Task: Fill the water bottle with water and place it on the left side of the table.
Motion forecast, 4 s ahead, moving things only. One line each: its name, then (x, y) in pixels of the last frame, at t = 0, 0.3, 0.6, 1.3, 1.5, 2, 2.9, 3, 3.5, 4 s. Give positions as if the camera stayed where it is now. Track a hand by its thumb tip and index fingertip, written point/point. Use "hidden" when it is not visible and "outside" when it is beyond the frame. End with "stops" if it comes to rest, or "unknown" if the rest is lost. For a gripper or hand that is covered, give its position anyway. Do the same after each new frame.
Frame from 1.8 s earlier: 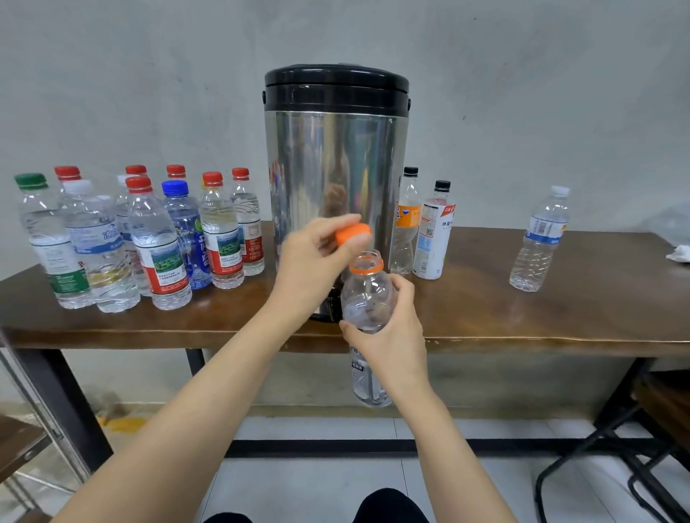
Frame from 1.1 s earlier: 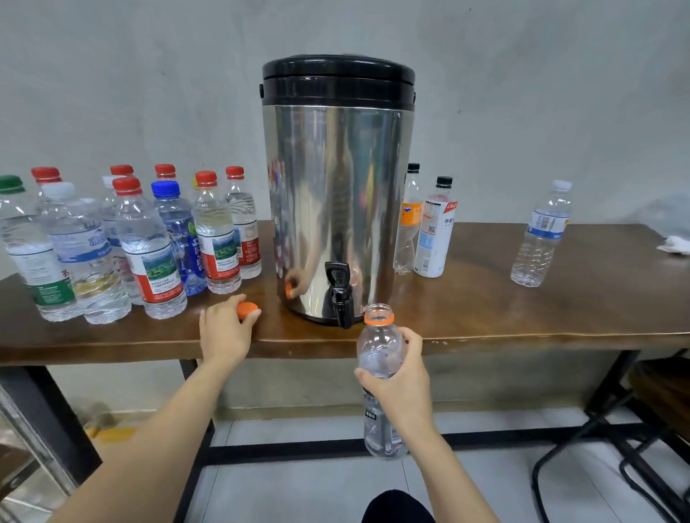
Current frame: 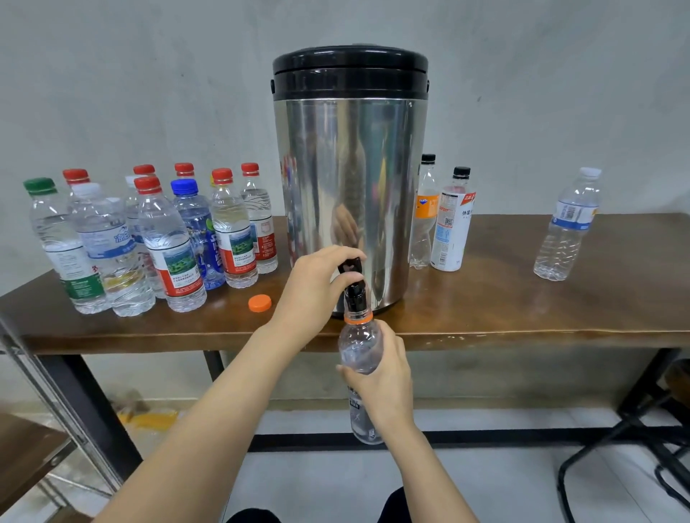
black dispenser tap lever: (350, 266) (351, 271) (348, 296) (340, 289) stops
left hand: (354, 274)/(360, 256) (357, 274)/(356, 264) (341, 302)/(344, 294) (335, 296)/(337, 295) (330, 294)/(337, 299) stops

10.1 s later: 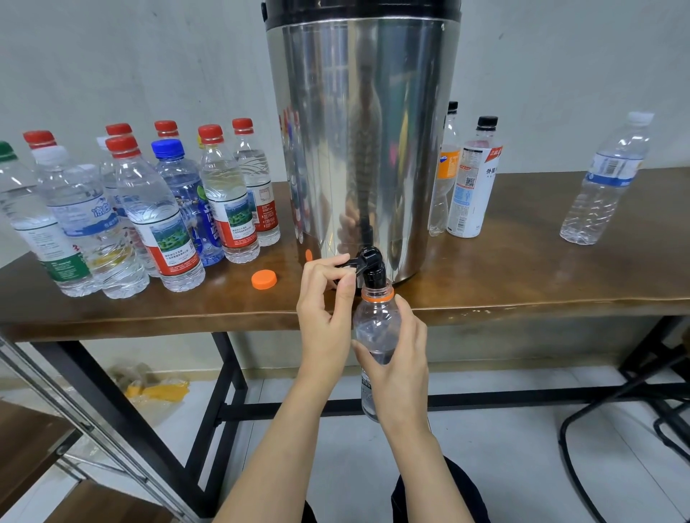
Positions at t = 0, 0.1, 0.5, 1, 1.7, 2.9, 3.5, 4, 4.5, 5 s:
black dispenser tap lever: (353, 262) (353, 261) (352, 262) (353, 262) (352, 262) (352, 262) (352, 262) (353, 263) (349, 271) (368, 245)
left hand: (346, 275)/(355, 277) (346, 275)/(354, 277) (347, 274)/(355, 278) (346, 274)/(355, 276) (345, 275)/(354, 278) (346, 275)/(355, 276) (346, 274)/(355, 276) (347, 274)/(354, 277) (350, 290)/(355, 266) (346, 253)/(376, 242)

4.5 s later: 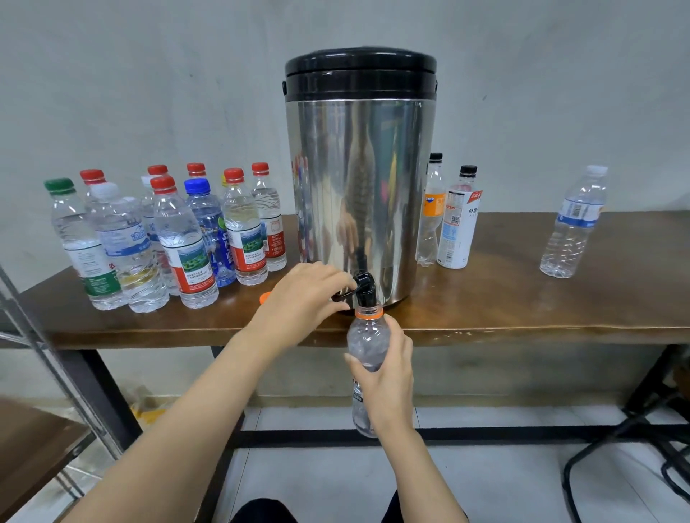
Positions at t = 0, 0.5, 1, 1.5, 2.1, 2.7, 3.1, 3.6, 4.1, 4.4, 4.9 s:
clear Gatorade bottle with orange neck ring: (369, 372) (372, 373) (372, 375) (360, 392) (280, 295) (231, 255) stops
orange bottle cap: (264, 298) (269, 298) (273, 299) (276, 299) (234, 264) (170, 221) (177, 196) (215, 181) (222, 185) stops
black dispenser tap lever: (344, 291) (360, 270) (364, 262) stops
left hand: (345, 308)/(349, 288) (342, 276)/(367, 268) (323, 244)/(325, 241) (283, 306)/(282, 281) (244, 265)/(243, 257) (182, 219)/(180, 207) (190, 197)/(183, 184) (226, 183)/(220, 168) (221, 186)/(231, 174) (223, 177)/(234, 176) (238, 176)/(232, 176)
right hand: (345, 355)/(382, 313) (347, 355)/(380, 314) (349, 355)/(383, 314) (339, 377)/(372, 334) (260, 287)/(301, 233) (212, 248)/(261, 203) (224, 294)/(270, 252) stops

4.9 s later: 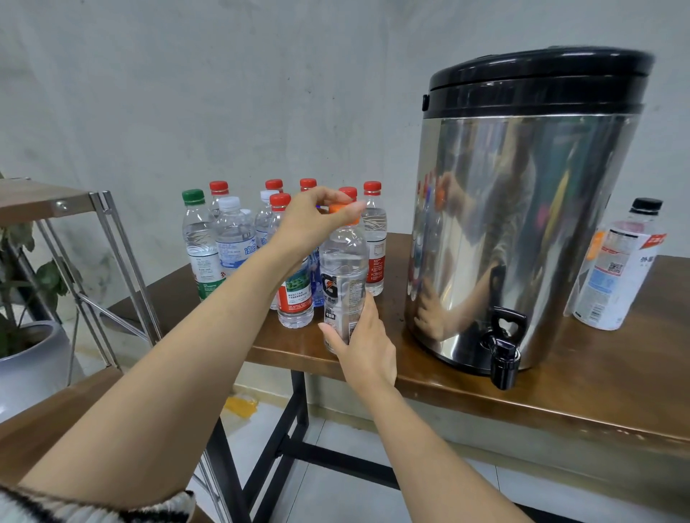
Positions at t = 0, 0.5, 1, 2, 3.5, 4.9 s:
clear Gatorade bottle with orange neck ring: (344, 284) (344, 284) (342, 285) (323, 263) (336, 269) (336, 269)
orange bottle cap: (343, 211) (345, 212) (331, 204) stops
left hand: (359, 200)/(352, 199) (350, 206)/(339, 184) (271, 279)/(249, 259) (288, 303)/(260, 282) (524, 430)/(522, 418) (689, 374)/(643, 333)
right hand: (322, 317)/(370, 282) (321, 319)/(368, 283) (330, 315)/(366, 285) (312, 297)/(355, 269) (557, 442)/(539, 423) outside

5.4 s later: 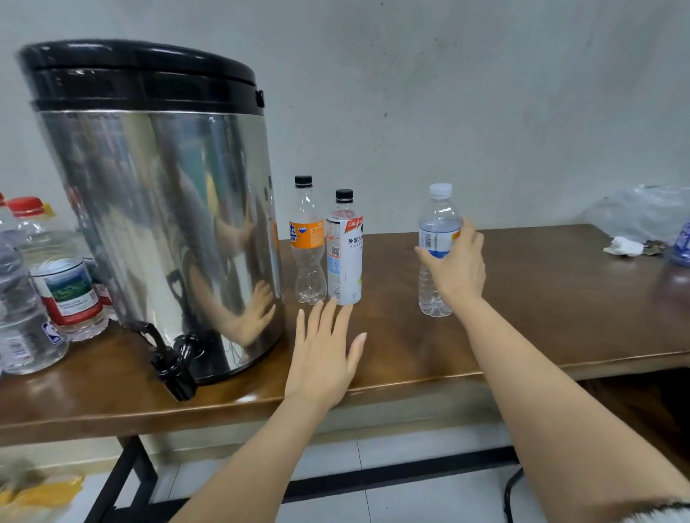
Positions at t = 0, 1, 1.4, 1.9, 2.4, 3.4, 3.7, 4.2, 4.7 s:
black dispenser tap lever: (147, 334) (147, 334) (147, 334) (147, 334) (147, 334) (146, 333) (152, 336) (138, 353) (121, 381)
clear ribbed water bottle with blue label: (438, 253) (129, 443) (78, 500) outside outside outside outside outside outside
white bottle cap: (440, 190) (196, 279) (136, 332) (90, 367) (64, 386) hidden hidden (0, 416) (0, 416)
left hand: (360, 332)/(347, 301) (216, 259)/(252, 241) (172, 312)/(204, 283) (131, 300)/(142, 289) (108, 374)/(97, 368) (154, 342)/(175, 309) (168, 352)/(172, 329) (154, 353)/(148, 342) (133, 387)/(130, 394)
right hand: (418, 248)/(459, 223) (181, 372)/(234, 287) (154, 410)/(213, 323) (141, 431)/(200, 347) (186, 437)/(243, 372) (171, 465)/(226, 401) (176, 459)/(224, 394) (168, 459)/(221, 399) (167, 458)/(218, 398)

